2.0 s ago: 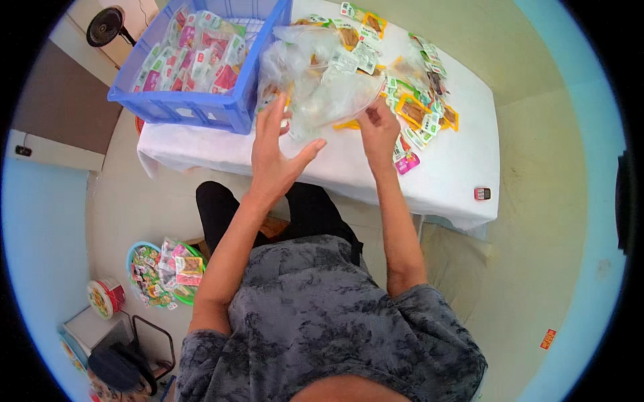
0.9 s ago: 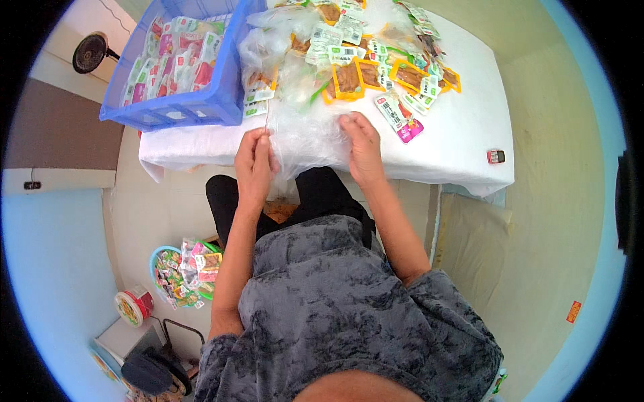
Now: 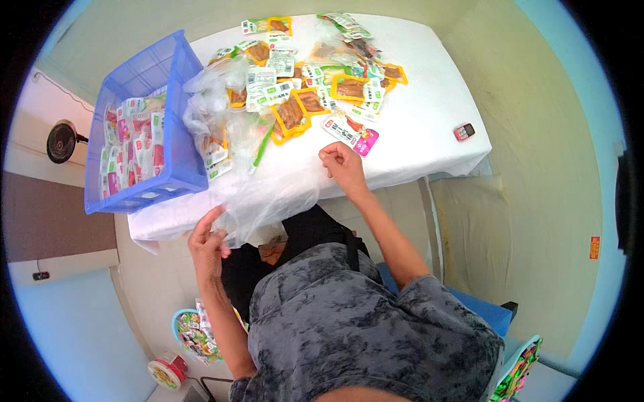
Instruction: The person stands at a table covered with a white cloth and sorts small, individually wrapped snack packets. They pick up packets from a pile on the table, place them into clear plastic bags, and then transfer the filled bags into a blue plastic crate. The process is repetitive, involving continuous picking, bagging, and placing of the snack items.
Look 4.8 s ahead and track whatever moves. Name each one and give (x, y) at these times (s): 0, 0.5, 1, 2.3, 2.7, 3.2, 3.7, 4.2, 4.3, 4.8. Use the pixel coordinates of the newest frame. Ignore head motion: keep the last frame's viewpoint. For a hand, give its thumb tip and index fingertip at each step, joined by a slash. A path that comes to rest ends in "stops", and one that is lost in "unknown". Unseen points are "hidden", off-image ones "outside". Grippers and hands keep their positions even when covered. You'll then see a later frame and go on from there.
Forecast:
clear plastic zip bag: (270, 201) (279, 213) (283, 215) (281, 216) (283, 216) (285, 217) (291, 220) (268, 213) (272, 212) (230, 242)
bunch of clear plastic bags: (218, 109) (218, 109) (218, 109) (209, 93) (207, 105) (210, 116) stops
left hand: (220, 233)/(217, 211) (226, 223)/(231, 198) (240, 226)/(243, 204) (246, 223)/(249, 199) (245, 225)/(247, 202) (250, 223)/(254, 200) (264, 216)/(270, 195) (243, 222)/(244, 200) (247, 225)/(245, 205) (208, 252)/(212, 232)
right hand: (320, 156)/(322, 157) (361, 137)/(361, 135) (264, 173)/(247, 155) (214, 122)/(208, 104) (260, 139)/(246, 120) (245, 130)/(238, 105) (261, 191)/(247, 182) (263, 172)/(247, 160) (263, 175)/(249, 168) (270, 163)/(266, 157)

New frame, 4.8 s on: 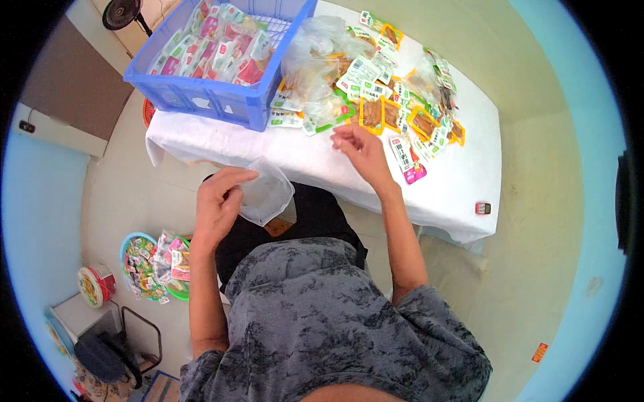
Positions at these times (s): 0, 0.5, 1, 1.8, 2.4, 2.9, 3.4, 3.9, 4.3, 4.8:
clear plastic zip bag: (265, 193) (287, 193) (328, 192) (396, 121) (364, 140) (358, 149) (361, 161) (354, 162) (354, 157) (355, 151)
yellow snack packet: (371, 111) (371, 111) (364, 111) (445, 131) (359, 139) (356, 153) (350, 159) (339, 164) (337, 159) (339, 156)
left hand: (236, 191)/(252, 174) (242, 196)/(253, 170) (248, 177)/(268, 154) (346, 126)/(364, 82) (364, 182)/(389, 143) (375, 201)/(397, 168) (401, 212)/(423, 182) (331, 132)/(320, 116) (329, 115)/(324, 106) (333, 148)/(335, 129)
right hand: (337, 143)/(335, 136) (378, 119)/(381, 115) (371, 103)/(369, 84) (460, 145)/(461, 137) (382, 157)/(375, 144) (372, 172)/(373, 167) (376, 183)/(374, 165) (354, 168)/(363, 156) (353, 169)/(359, 153) (349, 158)/(353, 157)

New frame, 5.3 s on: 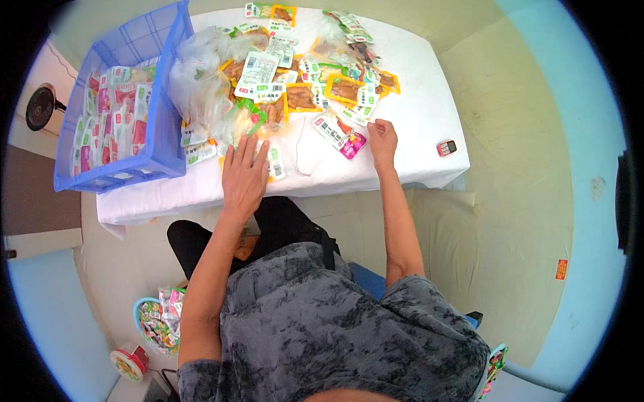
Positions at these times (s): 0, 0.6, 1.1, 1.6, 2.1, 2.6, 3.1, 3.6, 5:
green snack packet: (330, 70) (330, 70) (330, 70) (335, 69) (355, 49) (343, 137) (320, 169) (326, 191) (267, 149)
yellow snack packet: (351, 91) (347, 87) (355, 97) (365, 108) (375, 120) stops
left hand: (264, 163)/(266, 141) (265, 167)/(268, 144) (264, 167)/(267, 145) (263, 167)/(266, 145) (263, 166)/(266, 144) (290, 167)/(279, 146) (299, 178)/(297, 161) (292, 170)/(299, 174) (330, 168)/(328, 163)
right hand: (368, 123)/(374, 120) (352, 95)/(355, 86) (339, 88)/(336, 79) (322, 89)/(320, 66) (349, 54)/(355, 50) (348, 131)/(349, 117) (330, 156)/(331, 136) (349, 167)/(346, 142) (302, 143)/(294, 147)

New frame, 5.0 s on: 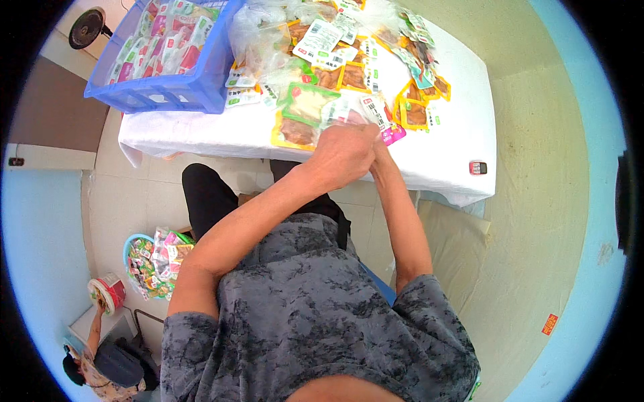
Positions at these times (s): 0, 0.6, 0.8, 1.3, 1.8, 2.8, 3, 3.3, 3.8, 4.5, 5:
green snack packet: (316, 106) (310, 98) (305, 95) stops
pink and white snack packet: (382, 119) (382, 119) (382, 119) (382, 119) (392, 123) (376, 140) (361, 138) (304, 134) (314, 141) (318, 125) (317, 120)
left hand: (369, 146)/(368, 140) (321, 134)/(324, 106) (325, 140)/(323, 112) (327, 142)/(330, 115) (324, 140)/(324, 112) (351, 128)/(347, 124) (361, 137)/(361, 130) (362, 147)/(364, 135) (315, 161)/(331, 116) (320, 139)/(318, 106) (318, 135)/(317, 107)
right hand: (346, 116)/(337, 118) (336, 108)/(338, 114) (337, 110)/(341, 105) (391, 137)/(406, 137) (402, 130)/(409, 133) (389, 139)/(394, 135) (371, 131)/(371, 123) (342, 127)/(335, 122) (332, 137)/(327, 127) (336, 118)/(335, 113) (416, 88)/(423, 83)

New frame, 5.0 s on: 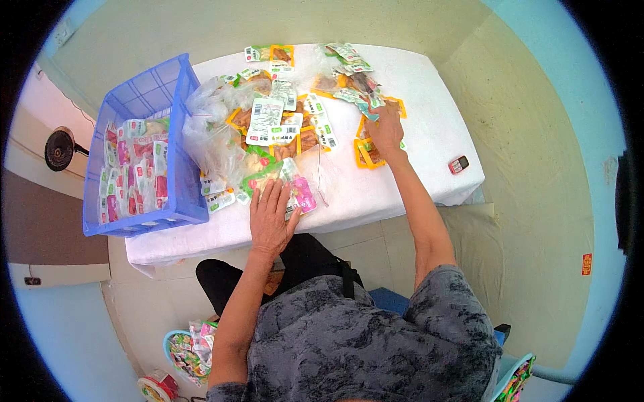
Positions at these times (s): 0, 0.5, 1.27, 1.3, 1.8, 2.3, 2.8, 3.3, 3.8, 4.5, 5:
yellow snack packet: (313, 139) (313, 139) (313, 139) (313, 139) (313, 139) (313, 139) (313, 139) (313, 139) (313, 139) (310, 132) (366, 121)
bunch of clear plastic bags: (213, 129) (213, 129) (213, 128) (214, 128) (229, 108) (224, 114) (212, 136) stops
teal snack packet: (358, 103) (349, 105) (351, 118) stops
left hand: (297, 209)/(286, 184) (297, 208)/(286, 185) (299, 206)/(287, 184) (299, 206)/(287, 184) (301, 206)/(289, 185) (302, 206)/(288, 183) (301, 205)/(288, 182) (298, 206)/(288, 183) (278, 232)/(275, 216) (275, 243)/(274, 229) (283, 226)/(280, 208)
right hand: (369, 121)/(373, 112) (364, 123)/(366, 125) (212, 159)/(198, 115) (213, 157)/(200, 114) (235, 111)/(243, 102) (230, 116)/(230, 98) (233, 135)/(228, 116) (230, 199)/(223, 196) (250, 200)/(247, 196) (290, 142)/(294, 128) (380, 132)/(384, 126)

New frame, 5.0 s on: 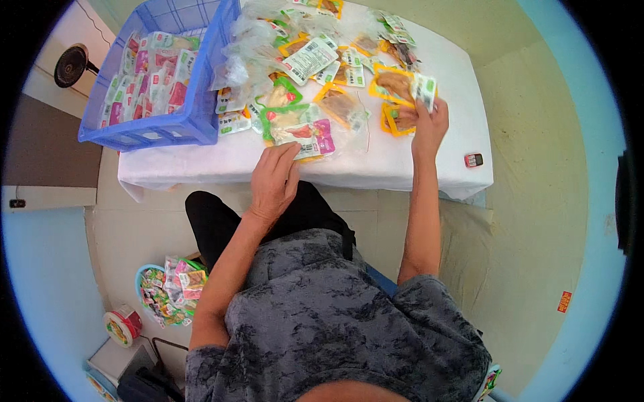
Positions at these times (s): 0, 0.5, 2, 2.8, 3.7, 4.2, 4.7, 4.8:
clear plastic zip bag: (310, 133) (305, 133) (309, 134) (300, 137) (292, 130) (293, 132) (288, 135) (285, 131)
pink and white snack packet: (306, 141) (306, 141) (306, 141) (306, 141) (303, 153) (314, 160) (315, 155) (313, 152)
yellow snack packet: (402, 87) (357, 124) (306, 114) (297, 120) (280, 128) (277, 136) (273, 141) (271, 138)
left hand: (297, 163)/(299, 143) (346, 138)/(336, 116) (310, 137)/(309, 116) (288, 130)/(278, 104) (280, 136)/(277, 122) (282, 144)/(278, 124) (284, 151)/(275, 124) (282, 149)/(273, 128)
right hand: (415, 101)/(420, 97) (375, 136)/(378, 129) (322, 115)/(328, 108) (311, 124)/(317, 115) (329, 132)/(324, 123) (318, 131)/(316, 129) (318, 125)/(318, 123) (315, 126)/(316, 123)

